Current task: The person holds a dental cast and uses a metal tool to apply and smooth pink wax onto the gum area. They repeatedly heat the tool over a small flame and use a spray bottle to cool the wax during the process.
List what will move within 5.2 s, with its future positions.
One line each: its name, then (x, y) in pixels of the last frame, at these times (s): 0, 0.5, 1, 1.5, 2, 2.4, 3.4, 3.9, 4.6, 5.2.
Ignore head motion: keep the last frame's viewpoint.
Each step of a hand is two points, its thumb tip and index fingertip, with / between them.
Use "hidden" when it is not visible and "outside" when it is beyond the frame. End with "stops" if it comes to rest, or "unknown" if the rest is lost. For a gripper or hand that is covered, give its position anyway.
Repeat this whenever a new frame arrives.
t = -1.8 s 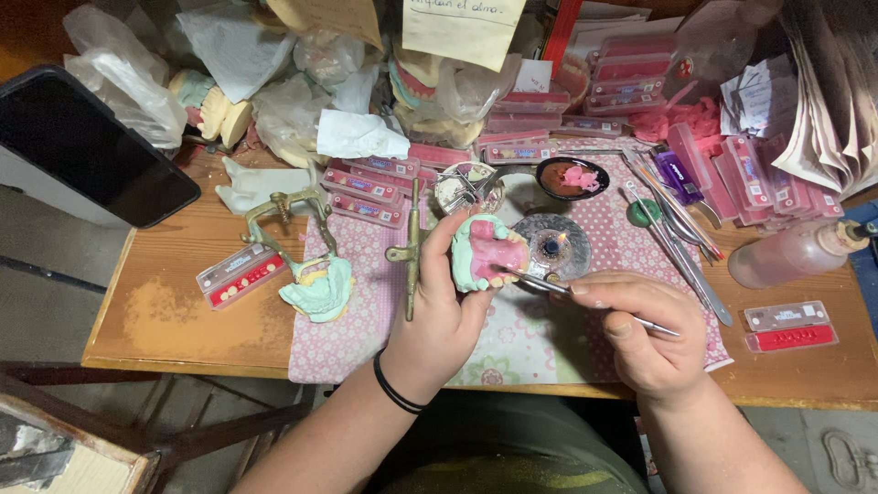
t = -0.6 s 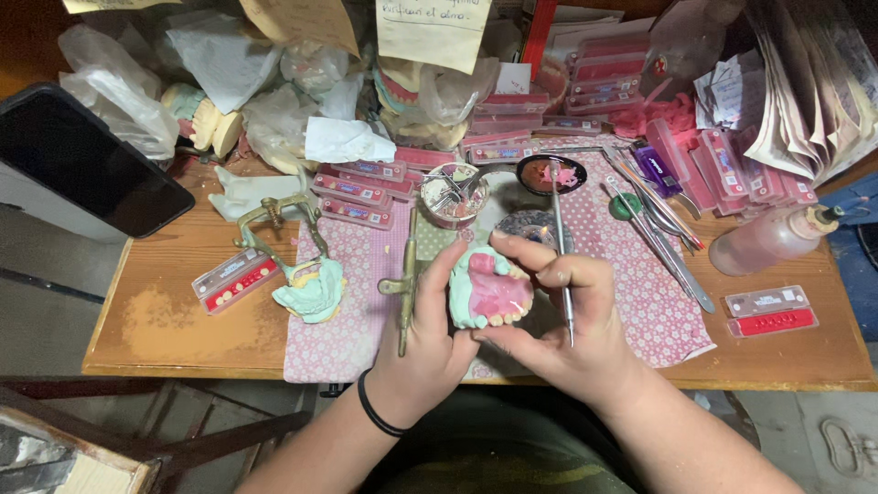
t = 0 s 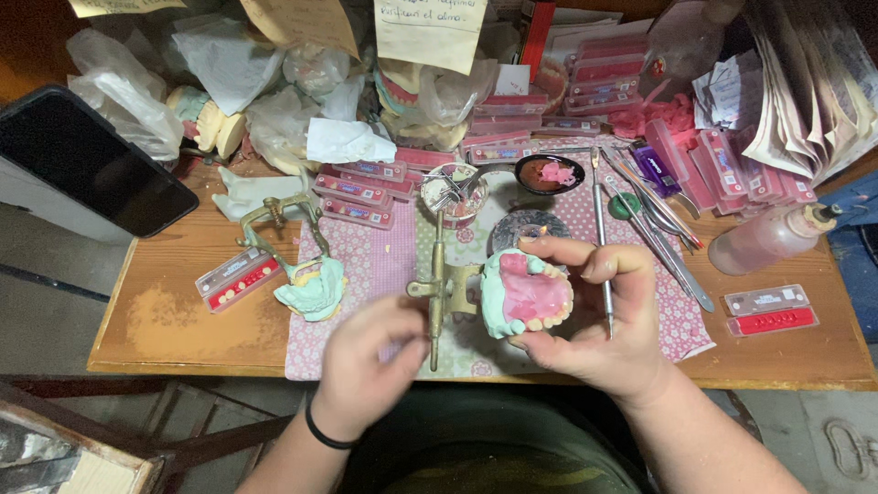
dental cast with pink wax on brass articulator arm: (516, 294) (504, 289) (474, 248) stops
metal wax spatula: (602, 247) (578, 248) (623, 257) (631, 211) (610, 251) (586, 278) (631, 213) (588, 284) (566, 317) (627, 215)
left hand: (425, 340)/(424, 338) (441, 329)/(478, 252) (426, 261)/(442, 215) (429, 262)/(448, 220) (422, 266)/(442, 223) (434, 276)/(444, 227) (438, 277)/(443, 226) (438, 276)/(441, 226) (421, 267)/(435, 222) (430, 270)/(440, 225)
right hand: (526, 345)/(591, 286) (522, 329)/(572, 284) (641, 254)/(610, 239) (655, 201)/(636, 203) (648, 246)/(625, 247) (609, 284)/(597, 278) (655, 208)/(635, 205) (606, 290)/(593, 283) (577, 335)/(565, 321) (651, 206)/(625, 205)

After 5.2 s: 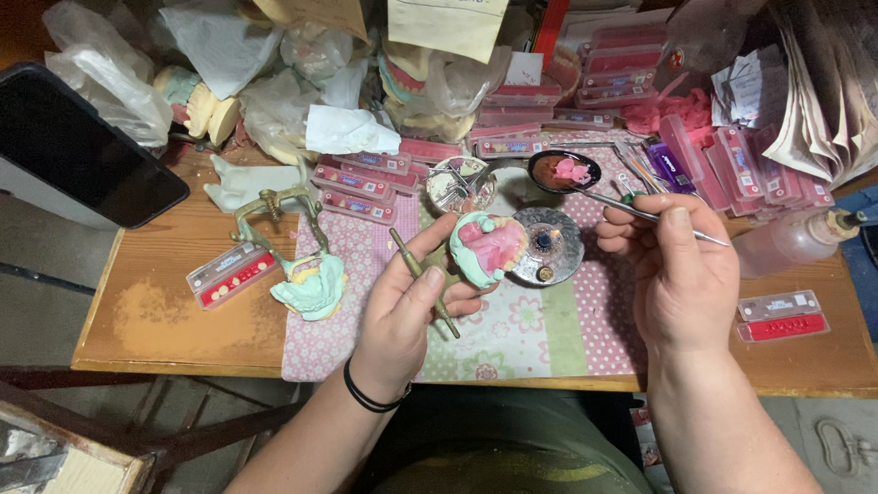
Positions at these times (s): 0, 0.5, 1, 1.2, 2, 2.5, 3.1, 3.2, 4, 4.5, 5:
metal wax spatula: (648, 217) (592, 282) (609, 280) (655, 215) (588, 275) (645, 251) (655, 232) (617, 260) (587, 297) (636, 248) (665, 224)
right hand: (675, 208)/(644, 206) (615, 291)/(591, 283) (636, 290)/(606, 277) (684, 206)/(653, 204) (609, 284)/(586, 274) (663, 254)/(633, 243) (681, 225)/(651, 219) (645, 261)/(614, 253) (605, 306)/(579, 300) (670, 230)/(638, 241) (697, 210)/(666, 212)

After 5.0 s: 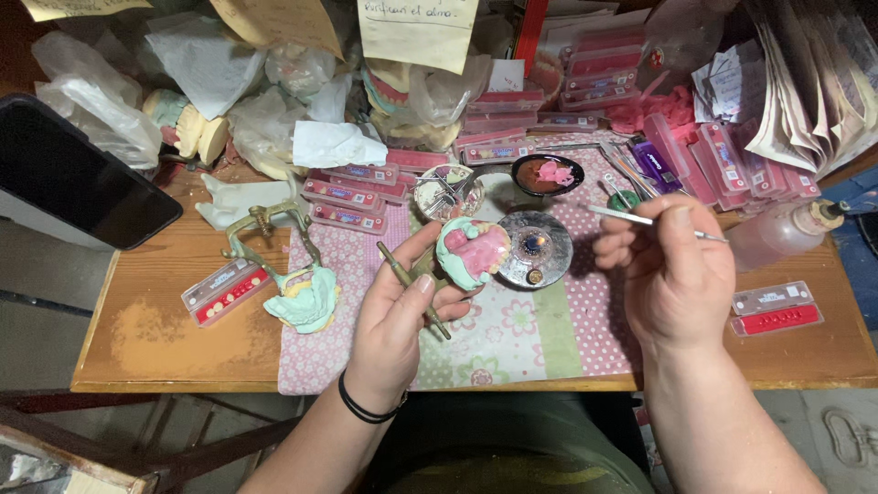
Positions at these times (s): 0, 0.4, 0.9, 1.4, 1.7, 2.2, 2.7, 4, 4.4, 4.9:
metal wax spatula: (645, 222) (635, 211) (567, 284) (560, 286) (571, 286) (634, 216) (635, 232) (554, 293) (636, 222) (639, 208)
left hand: (430, 279)/(433, 230) (432, 280)/(437, 231) (431, 283)/(434, 231) (429, 282)/(434, 232) (428, 282)/(435, 230) (427, 281)/(432, 232) (431, 282)/(434, 231) (427, 282)/(430, 231) (438, 290)/(431, 230) (433, 299)/(432, 237)
right hand: (674, 208)/(646, 211) (663, 197)/(636, 201) (586, 290)/(566, 288) (578, 294)/(553, 284) (592, 293)/(565, 284) (666, 210)/(635, 208) (666, 225)/(631, 220) (569, 314)/(545, 293) (661, 209)/(638, 212) (672, 199)/(643, 201)

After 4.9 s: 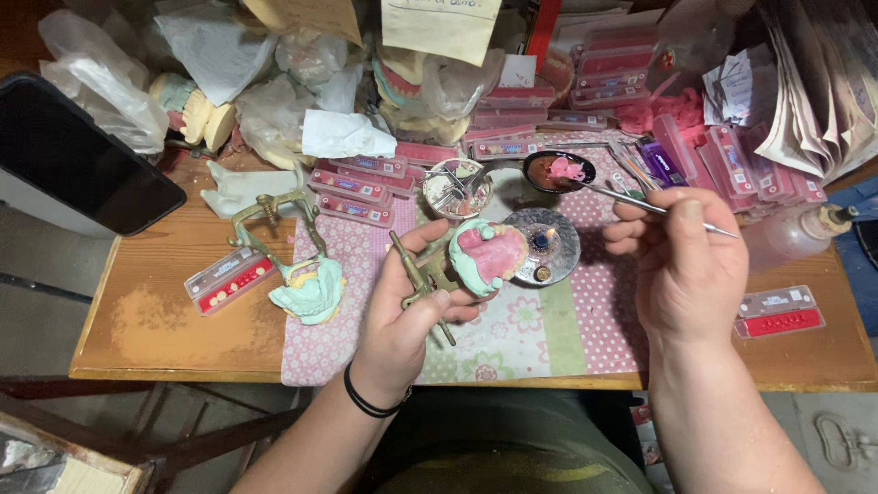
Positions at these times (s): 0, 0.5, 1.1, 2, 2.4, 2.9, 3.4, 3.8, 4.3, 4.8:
metal wax spatula: (653, 209) (570, 275) (584, 271) (651, 206) (585, 259) (592, 256) (603, 259) (652, 208) (632, 232) (594, 258)
right hand: (689, 200)/(657, 202) (594, 275)/(571, 272) (607, 275)/(586, 270) (685, 197)/(654, 197) (617, 255)/(592, 254) (625, 250)/(602, 250) (635, 251)/(613, 253) (685, 198)/(649, 198) (672, 222)/(638, 224) (628, 251)/(604, 253)

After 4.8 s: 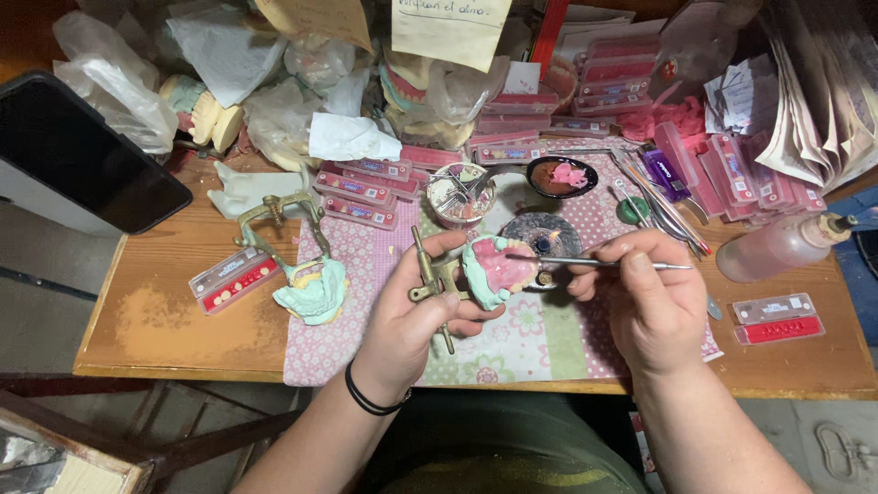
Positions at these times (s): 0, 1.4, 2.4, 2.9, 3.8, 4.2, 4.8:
dental cast with pink wax on brass articulator arm: (490, 270) (487, 257) (486, 258) (485, 258) stops
metal wax spatula: (598, 262) (629, 256) (576, 280) (582, 287) (653, 218) (597, 274) (594, 281)
left hand: (461, 293)/(464, 240) (463, 300)/(459, 239) (458, 303)/(451, 238) (457, 301)/(450, 238) (463, 296)/(457, 239) (455, 300)/(446, 237) (454, 301)/(445, 236)
right hand: (632, 255)/(607, 257) (669, 251)/(630, 249) (603, 287)/(574, 280) (613, 291)/(580, 286) (684, 211)/(650, 209) (633, 270)/(600, 270) (624, 285)/(592, 281)

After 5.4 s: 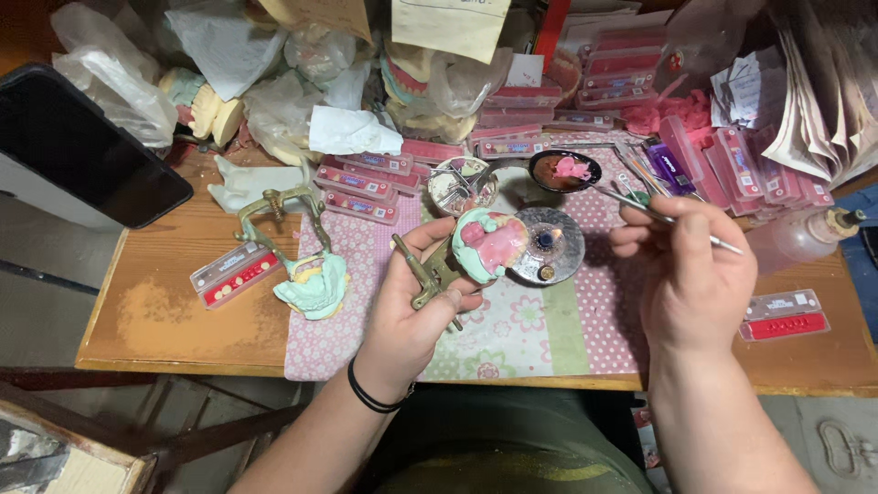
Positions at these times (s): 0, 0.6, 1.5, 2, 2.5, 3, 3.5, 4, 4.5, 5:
metal wax spatula: (663, 220) (622, 262) (576, 289) (571, 290) (601, 271) (686, 213) (687, 222) (691, 209) (691, 209) (638, 250)
right hand: (692, 209)/(658, 207) (656, 261)/(622, 252) (598, 297)/(571, 286) (597, 303)/(569, 288) (627, 279)/(603, 267) (707, 206)/(684, 204) (705, 218)/(694, 217) (727, 207)/(694, 197) (721, 202)/(696, 197) (676, 239)/(651, 243)

